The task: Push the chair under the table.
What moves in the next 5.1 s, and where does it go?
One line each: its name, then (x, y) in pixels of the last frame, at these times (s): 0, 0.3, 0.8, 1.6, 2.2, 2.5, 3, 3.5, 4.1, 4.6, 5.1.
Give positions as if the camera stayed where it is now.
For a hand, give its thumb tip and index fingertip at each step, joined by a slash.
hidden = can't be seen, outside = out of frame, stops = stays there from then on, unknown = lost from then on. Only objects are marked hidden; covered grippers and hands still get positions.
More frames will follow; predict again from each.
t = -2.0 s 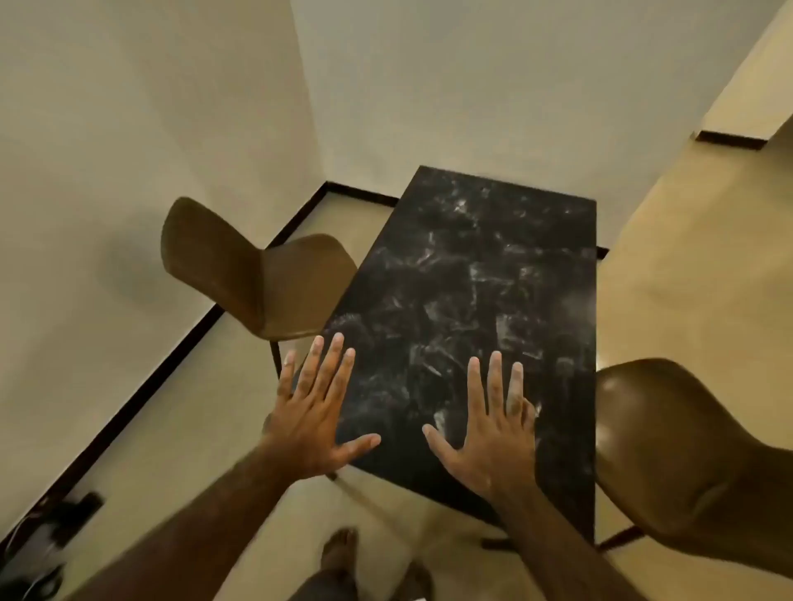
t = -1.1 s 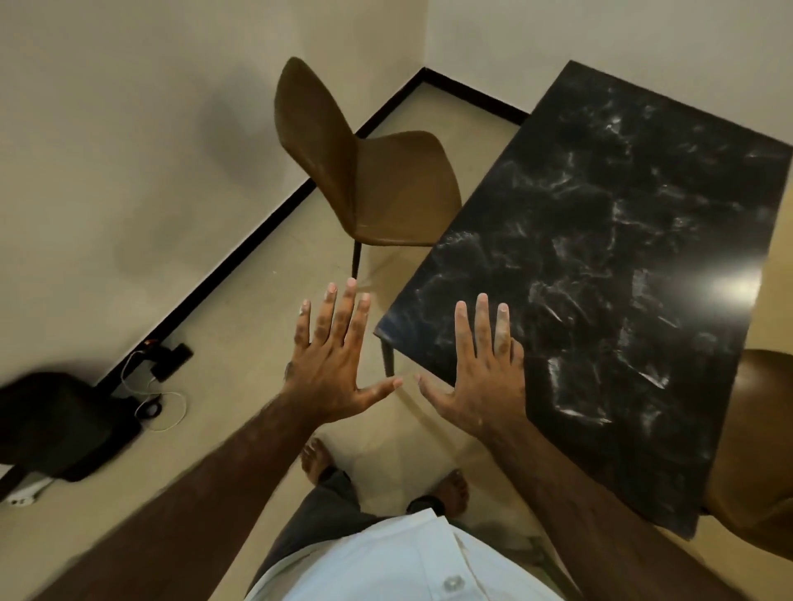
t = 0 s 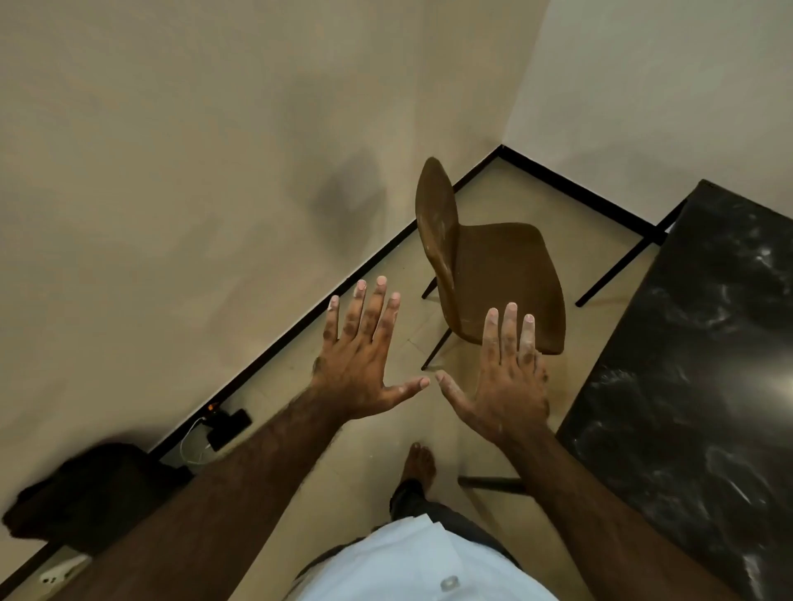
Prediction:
brown leather chair: (461, 270) (461, 270) (461, 270) (461, 270) (460, 272) (458, 272) (460, 269) (471, 257) (532, 261) (572, 277) (582, 287)
left hand: (426, 379)/(391, 295) (429, 295)/(393, 224) (422, 206)/(405, 150) (479, 174)/(489, 136) (463, 192)/(469, 179) (465, 191)/(455, 193) (457, 189)/(446, 191) (469, 182)/(465, 179) (546, 186)/(540, 184) (615, 210)/(606, 210) (627, 231)/(621, 231)
right hand: (439, 372)/(497, 312) (445, 300)/(495, 246) (438, 227)/(487, 198) (471, 223)/(524, 229) (457, 236)/(494, 266) (449, 251)/(463, 286) (452, 257)/(441, 284) (469, 259)/(458, 276) (518, 271)/(504, 285) (555, 286)/(539, 298) (566, 303)/(548, 316)

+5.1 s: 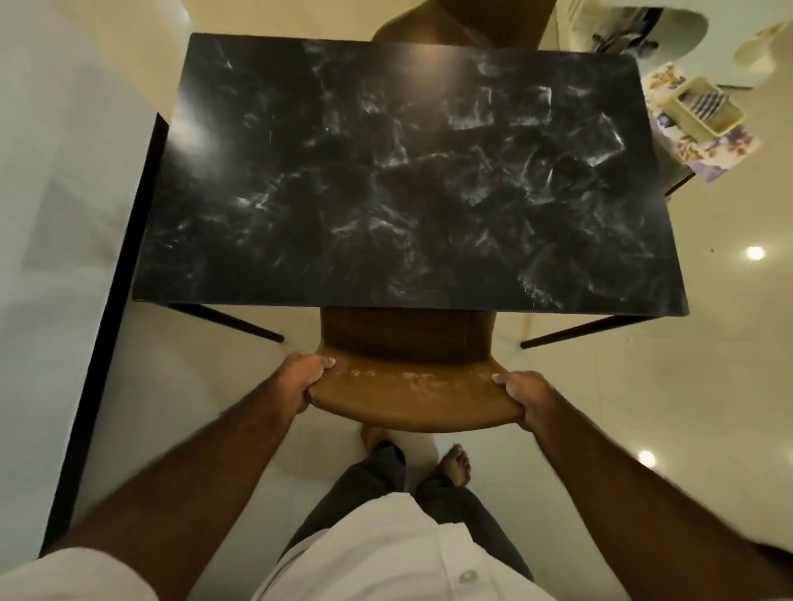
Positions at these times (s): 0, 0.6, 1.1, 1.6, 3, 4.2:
brown leather chair: (409, 366) (404, 363) (402, 366) (405, 369) (448, 389) hidden
left hand: (334, 360)/(328, 367) (328, 359)/(321, 363) (329, 361)/(325, 368) (334, 364)/(325, 371) (589, 446)/(545, 374) outside
right hand: (491, 376)/(504, 384) (484, 369)/(497, 379) (486, 372)/(497, 380) (490, 369)/(511, 366) (622, 460)/(630, 429) outside

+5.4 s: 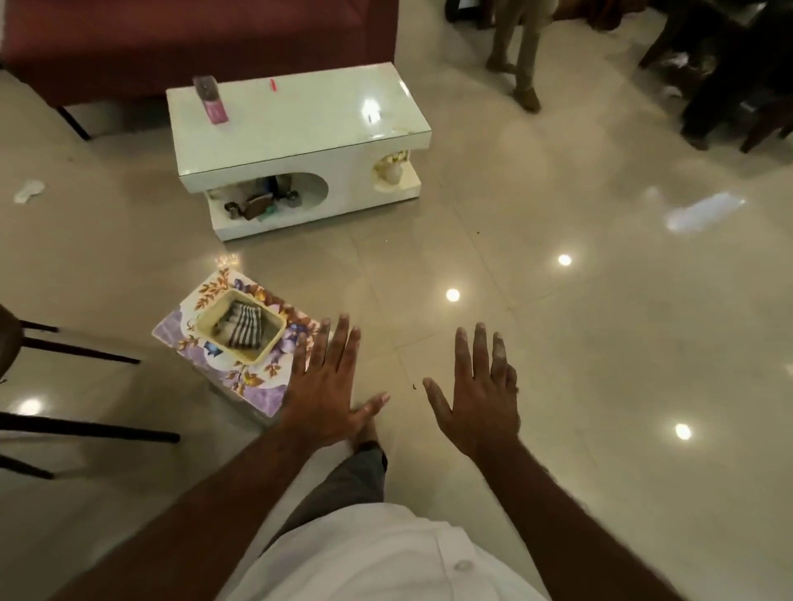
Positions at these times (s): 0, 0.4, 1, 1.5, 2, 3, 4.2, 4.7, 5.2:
brown leather chair: (7, 341) (7, 341) (7, 341) (7, 341) (7, 341) (7, 341) outside outside outside
left hand: (387, 395)/(355, 331) (349, 261)/(313, 215) (338, 152)/(290, 130) (268, 128)/(210, 122) (141, 95)/(66, 102) outside outside unknown
right hand: (429, 383)/(465, 334) (381, 257)/(413, 200) (357, 139)/(358, 94) (274, 105)/(255, 58) (139, 77)/(103, 38) outside outside outside outside

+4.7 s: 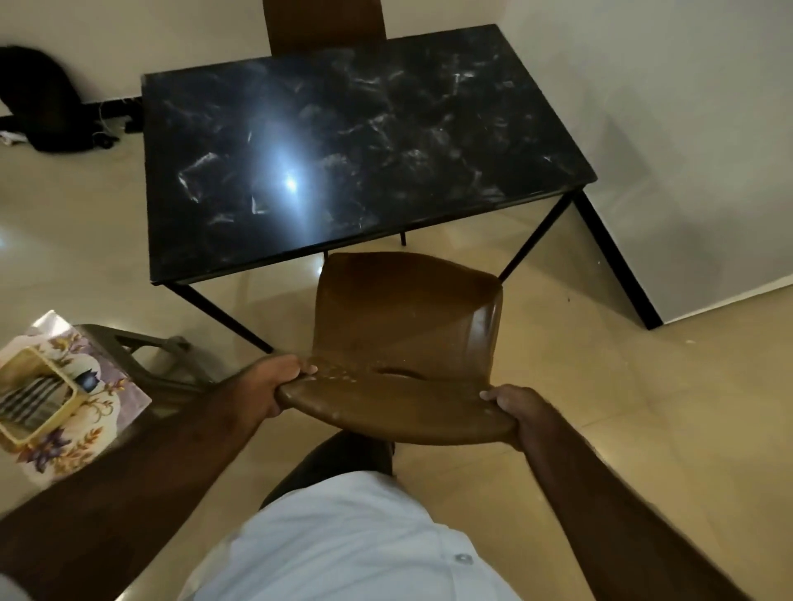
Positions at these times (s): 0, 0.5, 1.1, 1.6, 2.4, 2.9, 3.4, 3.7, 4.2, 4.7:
brown leather chair: (403, 366) (414, 309) (411, 301) (417, 302) (412, 301) (413, 297) (415, 296) (415, 290) (405, 276) (405, 276)
right hand: (478, 401)/(483, 413) (488, 290)/(499, 300) (477, 257)/(487, 264) (485, 257)/(491, 267) (481, 265)/(485, 268) (481, 262)/(486, 267) (482, 262)/(488, 272) (471, 248)/(484, 250) (442, 260)/(450, 226) (447, 265)/(451, 229)

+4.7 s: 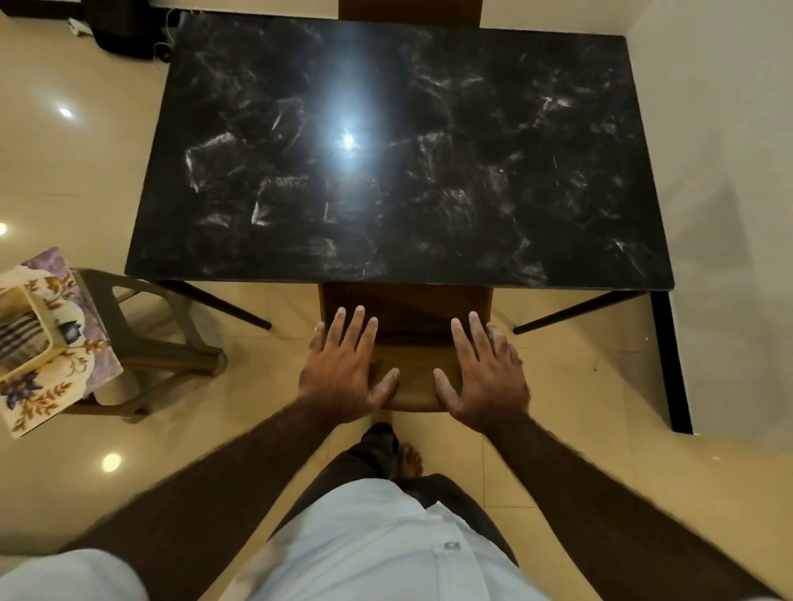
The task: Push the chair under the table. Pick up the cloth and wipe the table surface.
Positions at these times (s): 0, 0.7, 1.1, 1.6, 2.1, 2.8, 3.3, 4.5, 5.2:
left hand: (396, 369)/(372, 317) (401, 425)/(368, 365) (397, 469)/(366, 403) (337, 486)/(293, 421) outside outside outside outside outside
right hand: (436, 371)/(459, 323) (434, 426)/(465, 370) (440, 460)/(465, 400) (365, 485)/(389, 411) (127, 599)/(123, 499) outside outside outside outside

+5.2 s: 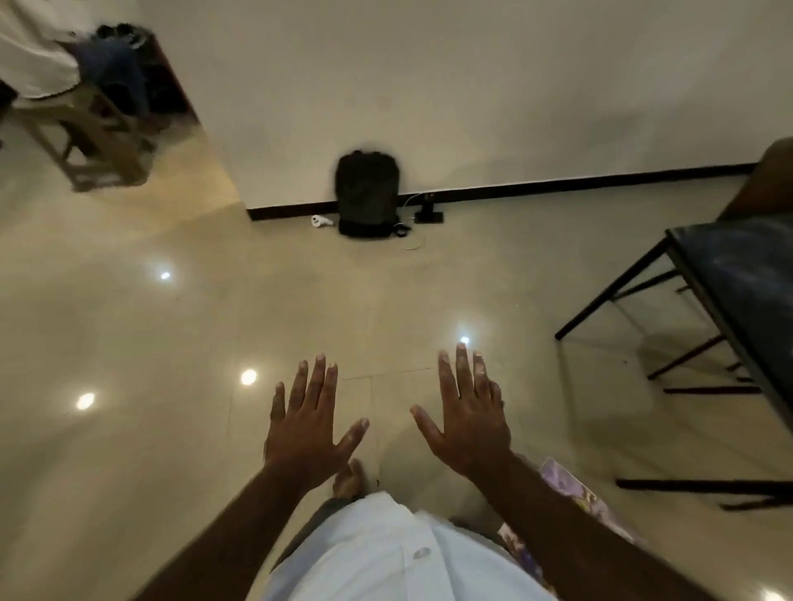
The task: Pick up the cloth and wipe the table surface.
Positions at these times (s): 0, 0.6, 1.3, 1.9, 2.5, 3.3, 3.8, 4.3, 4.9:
beige and black striped cloth: (613, 590) (613, 590) (613, 590) (613, 590) (613, 590) (613, 590) (611, 583) (656, 560) (740, 502)
left hand: (365, 420)/(331, 366) (489, 327)/(490, 282) (667, 303)/(689, 277) (727, 297)/(771, 299) (734, 381)/outside (676, 470)/(715, 490) (671, 477)/(708, 498) (689, 514)/(736, 533) outside
right hand: (416, 409)/(447, 356) (546, 345)/(605, 333) (703, 329)/(777, 348) (723, 328)/(789, 368) (695, 423)/(730, 489) (642, 564)/(637, 564) (619, 568)/(614, 586) (704, 595)/outside outside

